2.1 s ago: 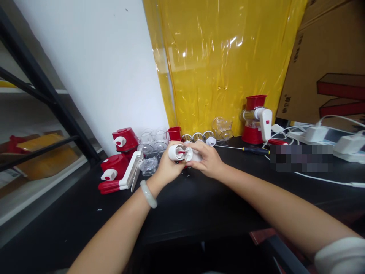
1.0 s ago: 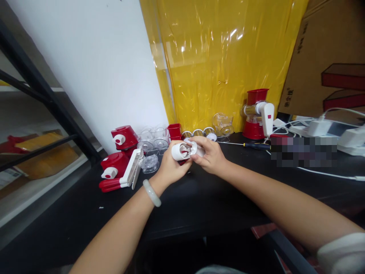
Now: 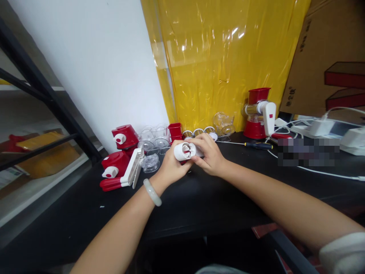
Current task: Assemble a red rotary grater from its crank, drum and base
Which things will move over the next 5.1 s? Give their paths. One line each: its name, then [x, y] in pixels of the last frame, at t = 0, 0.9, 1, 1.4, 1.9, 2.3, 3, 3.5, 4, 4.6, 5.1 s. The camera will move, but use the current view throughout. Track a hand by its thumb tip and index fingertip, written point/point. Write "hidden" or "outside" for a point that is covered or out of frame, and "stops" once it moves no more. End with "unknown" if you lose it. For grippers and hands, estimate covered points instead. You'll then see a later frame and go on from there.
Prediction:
right hand: [191, 160]/[184, 142] [191, 157]/[183, 142] [191, 157]/[182, 142] [187, 158]/[182, 141] [187, 157]/[183, 140] [188, 154]/[184, 135] [189, 154]/[183, 134] [189, 155]/[183, 136] [188, 155]/[183, 138] [187, 156]/[182, 139] [185, 159]/[181, 142]

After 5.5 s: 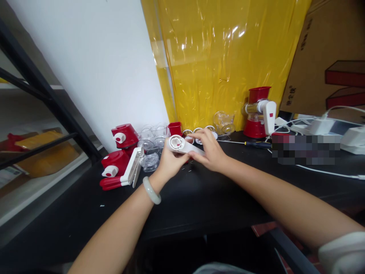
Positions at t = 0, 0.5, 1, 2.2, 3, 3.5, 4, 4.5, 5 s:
white crank handle with red grip: [183, 146] [174, 138] [174, 138] [186, 143] [190, 143] [190, 144] [176, 141] [166, 146] [176, 149]
left hand: [193, 152]/[185, 140] [180, 139]/[176, 127] [181, 141]/[176, 128] [188, 151]/[187, 146] [190, 152]/[189, 153] [189, 153]/[188, 151] [179, 156]/[179, 146] [176, 154]/[173, 148] [179, 157]/[176, 152]
right hand: [188, 154]/[187, 137] [189, 149]/[189, 149] [189, 149]/[193, 151] [189, 147]/[185, 130] [197, 140]/[197, 128] [191, 145]/[196, 134] [224, 136]/[225, 134] [242, 145]/[243, 138] [251, 144]/[248, 140]

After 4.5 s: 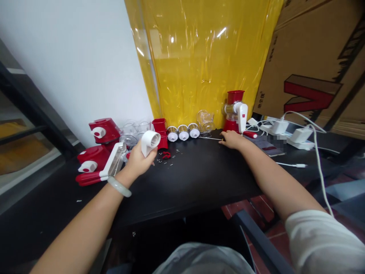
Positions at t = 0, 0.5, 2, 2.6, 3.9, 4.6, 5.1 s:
white crank handle with red grip: [148, 142] [158, 146] stops
black and yellow screwdriver: [218, 139] [223, 138] [208, 148] [207, 144] stops
left hand: [157, 150]/[154, 145] [160, 153]/[158, 148] [159, 153]/[159, 149] [167, 156]/[162, 147] stops
right hand: [219, 142]/[221, 136] [227, 142]/[225, 138] [210, 148]/[212, 145] [210, 145]/[211, 142] stops

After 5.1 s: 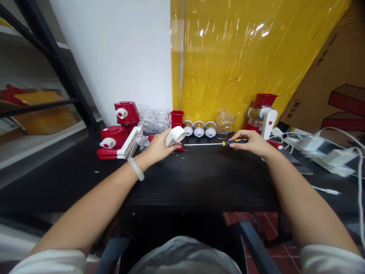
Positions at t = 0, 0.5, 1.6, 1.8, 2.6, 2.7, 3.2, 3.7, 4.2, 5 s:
white crank handle with red grip: [174, 136] [173, 136] [170, 133] [170, 133] [168, 130] [164, 131] [165, 133] [168, 134] stops
black and yellow screwdriver: [225, 143] [225, 143] [225, 141] [224, 141] [231, 135] [232, 133] [226, 136] stops
left hand: [182, 146]/[179, 136] [182, 146]/[178, 136] [180, 144]/[175, 134] [180, 144]/[175, 136] [178, 141]/[171, 133] [174, 135]/[169, 130] [171, 137]/[170, 134] [172, 140]/[171, 139] stops
right hand: [230, 147]/[230, 142] [231, 146]/[230, 142] [230, 145]/[230, 139] [230, 145]/[230, 140] [236, 139]/[237, 134] [237, 137]/[238, 133] [231, 139]/[232, 134] stops

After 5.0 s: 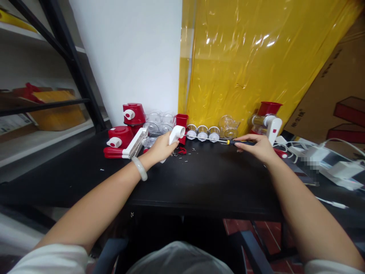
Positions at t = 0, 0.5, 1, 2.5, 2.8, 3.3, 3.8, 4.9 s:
left hand: [178, 143]/[178, 140] [182, 137]/[178, 134] [183, 140]/[178, 135] [178, 137]/[176, 132] [177, 137]/[175, 133] [178, 139]/[176, 135] [177, 139]/[176, 133] [176, 140]/[175, 136]

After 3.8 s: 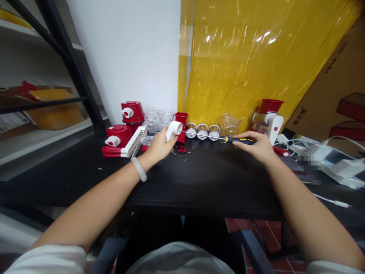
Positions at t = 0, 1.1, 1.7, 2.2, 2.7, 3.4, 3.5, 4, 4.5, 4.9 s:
right hand: [233, 143]/[234, 138] [239, 142]/[235, 134] [239, 135]/[237, 133] [235, 140]/[236, 131] [240, 132]/[236, 132] [236, 138]/[235, 132] [237, 137]/[235, 133] [239, 133]/[234, 134] [236, 141]/[236, 130] [236, 137]/[235, 131]

